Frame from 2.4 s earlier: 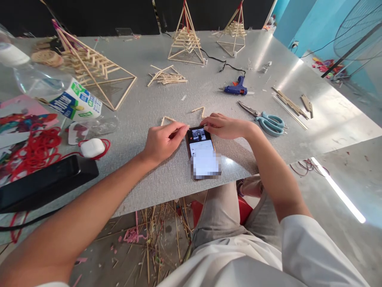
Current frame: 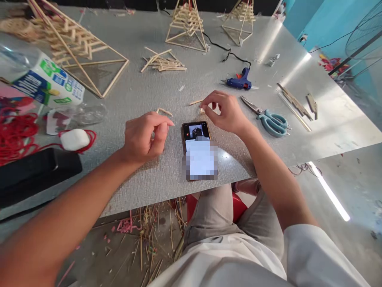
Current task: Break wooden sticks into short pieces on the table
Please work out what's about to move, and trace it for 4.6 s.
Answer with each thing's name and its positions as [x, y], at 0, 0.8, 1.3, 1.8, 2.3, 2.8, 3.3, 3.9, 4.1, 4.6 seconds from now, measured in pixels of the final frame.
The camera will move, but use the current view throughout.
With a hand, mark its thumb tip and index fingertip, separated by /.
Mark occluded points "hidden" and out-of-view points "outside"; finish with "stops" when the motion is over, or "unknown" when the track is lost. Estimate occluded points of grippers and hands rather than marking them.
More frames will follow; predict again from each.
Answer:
short wooden stick: hidden hidden hidden [169, 110] [168, 111] [175, 113] [175, 111] [174, 117] [174, 111] [183, 120]
left hand: [167, 127]/[173, 128] [168, 111]/[174, 115] [171, 115]/[177, 119] [173, 115]/[174, 109] [176, 116]/[173, 109] [179, 115]/[176, 116] [174, 113]/[176, 105] [178, 117]/[178, 116] [175, 114]/[177, 113] [182, 126]/[184, 114]
right hand: [203, 108]/[201, 110] [198, 94]/[194, 113] [215, 111]/[221, 122] [194, 156]/[181, 116] [192, 157]/[179, 119] [189, 139]/[185, 123] [190, 135]/[187, 119] [190, 147]/[184, 122] [190, 147]/[184, 122] [188, 122]/[183, 122]

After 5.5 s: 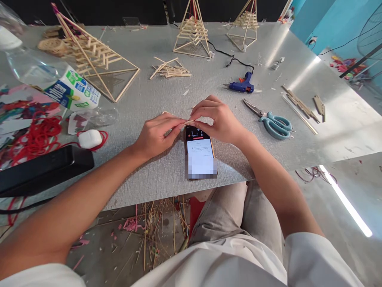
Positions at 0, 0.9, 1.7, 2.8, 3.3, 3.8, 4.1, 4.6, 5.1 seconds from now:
short wooden stick: [188, 122] [189, 123] [188, 122] [188, 120] [187, 122] [184, 117] [183, 115] [183, 113] [180, 109]
left hand: [182, 127]/[189, 125] [183, 127]/[187, 128] [184, 126]/[185, 127] [181, 121]/[186, 126] [185, 125]/[186, 123] [181, 119]/[184, 118] [179, 117]/[183, 115] [178, 117]/[183, 115] [178, 113]/[181, 111]
right hand: [191, 123]/[189, 126] [194, 122]/[191, 126] [195, 121]/[193, 124] [196, 118]/[193, 121] [193, 123]/[191, 125] [197, 160]/[185, 117] [197, 142]/[191, 110] [195, 147]/[189, 113] [196, 148]/[188, 115]

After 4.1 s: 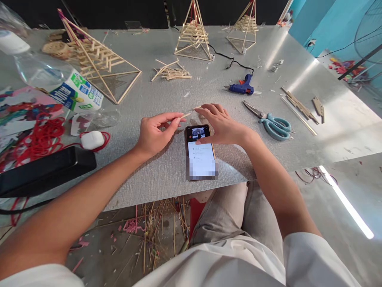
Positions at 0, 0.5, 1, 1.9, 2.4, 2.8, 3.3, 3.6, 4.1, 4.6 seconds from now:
left hand: [180, 119]/[184, 117] [180, 119]/[184, 116] [179, 115]/[183, 112] [181, 118]/[181, 113] [186, 123]/[188, 119] [186, 125]/[189, 125] [184, 122]/[188, 121] [183, 123]/[187, 122] [182, 119]/[186, 111] [182, 116]/[186, 113]
right hand: [198, 143]/[192, 112] [196, 148]/[190, 114] [197, 149]/[189, 117] [193, 148]/[185, 120] [193, 120]/[194, 123] [192, 125]/[193, 125] [196, 135]/[194, 125] [198, 135]/[195, 125] stops

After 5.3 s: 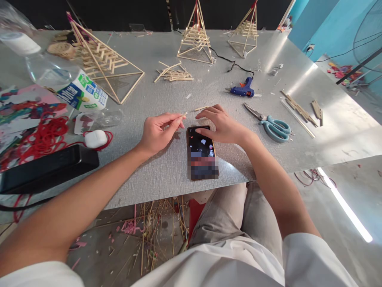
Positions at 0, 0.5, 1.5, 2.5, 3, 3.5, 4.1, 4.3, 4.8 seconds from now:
short wooden stick: [184, 116] [186, 116] [184, 117] [190, 128] [190, 126] [189, 126] [190, 126] [189, 128] [189, 130]
left hand: [182, 119]/[187, 122] [186, 120]/[189, 120] [187, 121]/[188, 118] [192, 131]/[188, 131] [190, 129]/[190, 129] [190, 129]/[188, 131] [190, 129]/[187, 131] [190, 132]/[187, 133] [190, 134]/[187, 134]
right hand: [197, 131]/[195, 121] [197, 121]/[193, 119] [198, 123]/[194, 124] [190, 125]/[188, 130] [192, 123]/[190, 129] [187, 125]/[190, 130] [187, 126]/[188, 129] stops

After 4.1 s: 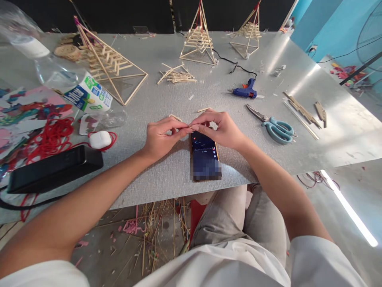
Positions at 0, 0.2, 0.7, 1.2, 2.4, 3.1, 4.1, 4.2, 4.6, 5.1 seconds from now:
left hand: [194, 131]/[190, 133] [193, 133]/[190, 134] [193, 135]/[190, 135] [192, 133]/[189, 134] [194, 134]/[193, 133] [189, 131]/[200, 127] [191, 129]/[194, 129] [190, 129]/[192, 130] [186, 125]/[189, 128] [191, 130]/[188, 133]
right hand: [191, 128]/[191, 131] [191, 130]/[190, 132] [190, 130]/[190, 134] [190, 129]/[191, 133] [189, 130]/[196, 136] [192, 124]/[200, 131] [191, 123]/[201, 132] [190, 123]/[201, 131] [194, 116]/[202, 126] [191, 122]/[199, 129]

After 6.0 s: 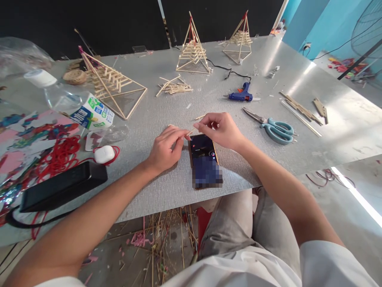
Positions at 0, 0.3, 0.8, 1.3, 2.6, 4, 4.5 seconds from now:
left hand: [183, 137]/[192, 136] [189, 139]/[189, 142] [185, 137]/[194, 137] [190, 139]/[191, 140] [185, 136]/[192, 134] [191, 144]/[195, 140] [190, 139]/[192, 138]

